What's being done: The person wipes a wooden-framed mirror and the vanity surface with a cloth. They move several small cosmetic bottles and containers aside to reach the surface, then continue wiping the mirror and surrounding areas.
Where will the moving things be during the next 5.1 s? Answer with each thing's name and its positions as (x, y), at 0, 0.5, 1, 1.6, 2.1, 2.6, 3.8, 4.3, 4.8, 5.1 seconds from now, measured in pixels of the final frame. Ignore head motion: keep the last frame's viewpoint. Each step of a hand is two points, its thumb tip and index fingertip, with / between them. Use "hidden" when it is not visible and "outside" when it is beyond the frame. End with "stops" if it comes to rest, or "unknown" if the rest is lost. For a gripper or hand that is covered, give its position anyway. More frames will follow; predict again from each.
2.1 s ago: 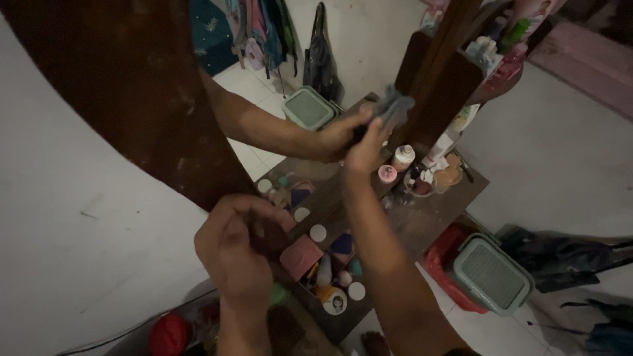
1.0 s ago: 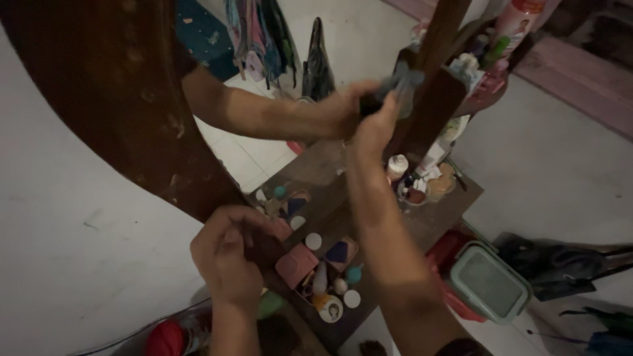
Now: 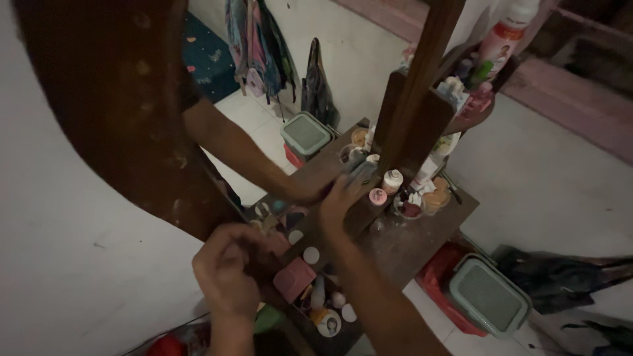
gray cleaning cloth: (361, 174) (407, 84) outside (328, 146) (423, 23) outside (398, 23) outside (279, 1) (277, 120)
left hand: (235, 253)/(256, 238) (236, 255)/(257, 243) (238, 248)/(260, 239) (237, 243)/(259, 233) (242, 245)/(260, 238) (245, 244)/(264, 236) (247, 243)/(268, 236) (245, 242)/(265, 241) (236, 246)/(260, 246) (231, 244)/(257, 244)
right hand: (342, 179)/(358, 173) (392, 88)/(386, 84) (302, 25)/outside (301, 179)/(323, 147) (409, 28)/(428, 19) outside (361, 57)/(426, 14) outside (231, 64)/outside (265, 173)/(254, 129)

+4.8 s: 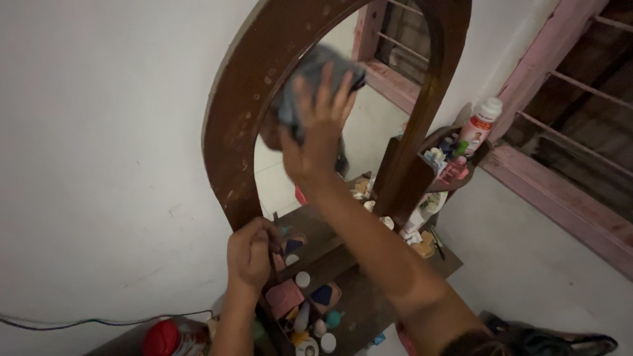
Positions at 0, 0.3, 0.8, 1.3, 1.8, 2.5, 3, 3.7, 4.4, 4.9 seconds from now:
gray cleaning cloth: (318, 91) (302, 155) (389, 110) (374, 36) (339, 60) (324, 171) (393, 121) (320, 89) (313, 169) (388, 124)
right hand: (284, 118)/(300, 75) (286, 192)/(287, 158) (375, 125)/(401, 100) (363, 46)/(389, 5) (306, 86)/(324, 34) (304, 200)/(319, 169) (381, 127)/(409, 113) (286, 114)/(305, 76) (296, 201)/(302, 169) (367, 129)/(400, 121)

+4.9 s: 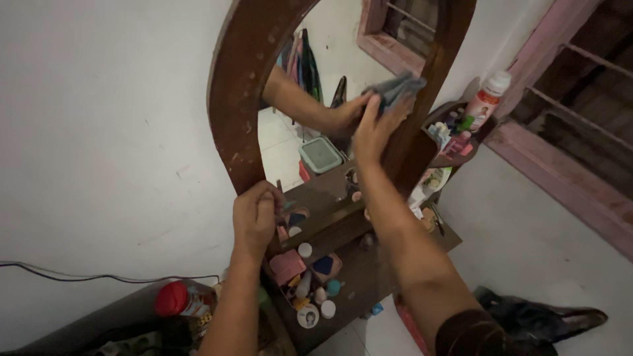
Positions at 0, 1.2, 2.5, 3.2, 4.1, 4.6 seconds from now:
gray cleaning cloth: (398, 95) (302, 149) (400, 61) (288, 133) (302, 189) (333, 199)
left hand: (267, 195)/(280, 202) (266, 197)/(278, 202) (272, 202)/(281, 209) (251, 198)/(270, 202) (256, 199)/(270, 206) (264, 204)/(275, 208)
right hand: (376, 100)/(410, 92) (291, 182)/(290, 151) (395, 62)/(426, 50) (259, 175)/(267, 136) (298, 223)/(290, 194) (328, 228)/(323, 201)

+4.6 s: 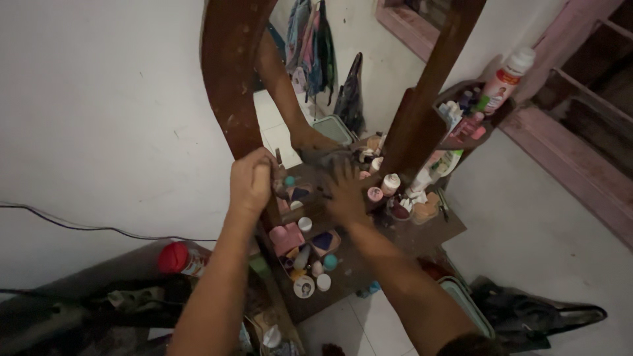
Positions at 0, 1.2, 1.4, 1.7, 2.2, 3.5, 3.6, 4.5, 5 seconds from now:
gray cleaning cloth: (334, 170) (326, 213) (327, 209) (333, 214) (337, 214) (317, 275) (319, 276) (329, 295) (360, 281)
left hand: (263, 163)/(274, 169) (322, 204)/(328, 203) (322, 217)/(322, 207) (346, 249)/(339, 213) (337, 231)/(337, 215) (302, 281)/(306, 264) (302, 284)/(303, 272) (315, 290)/(310, 287) (336, 281)/(337, 284)
right hand: (328, 199)/(324, 171) (359, 209)/(351, 205) (360, 208)/(346, 204) (356, 206)/(328, 209) (360, 210)/(330, 212) (338, 262)/(336, 254) (339, 264)/(336, 257) (341, 290)/(336, 280) (375, 274)/(373, 266)

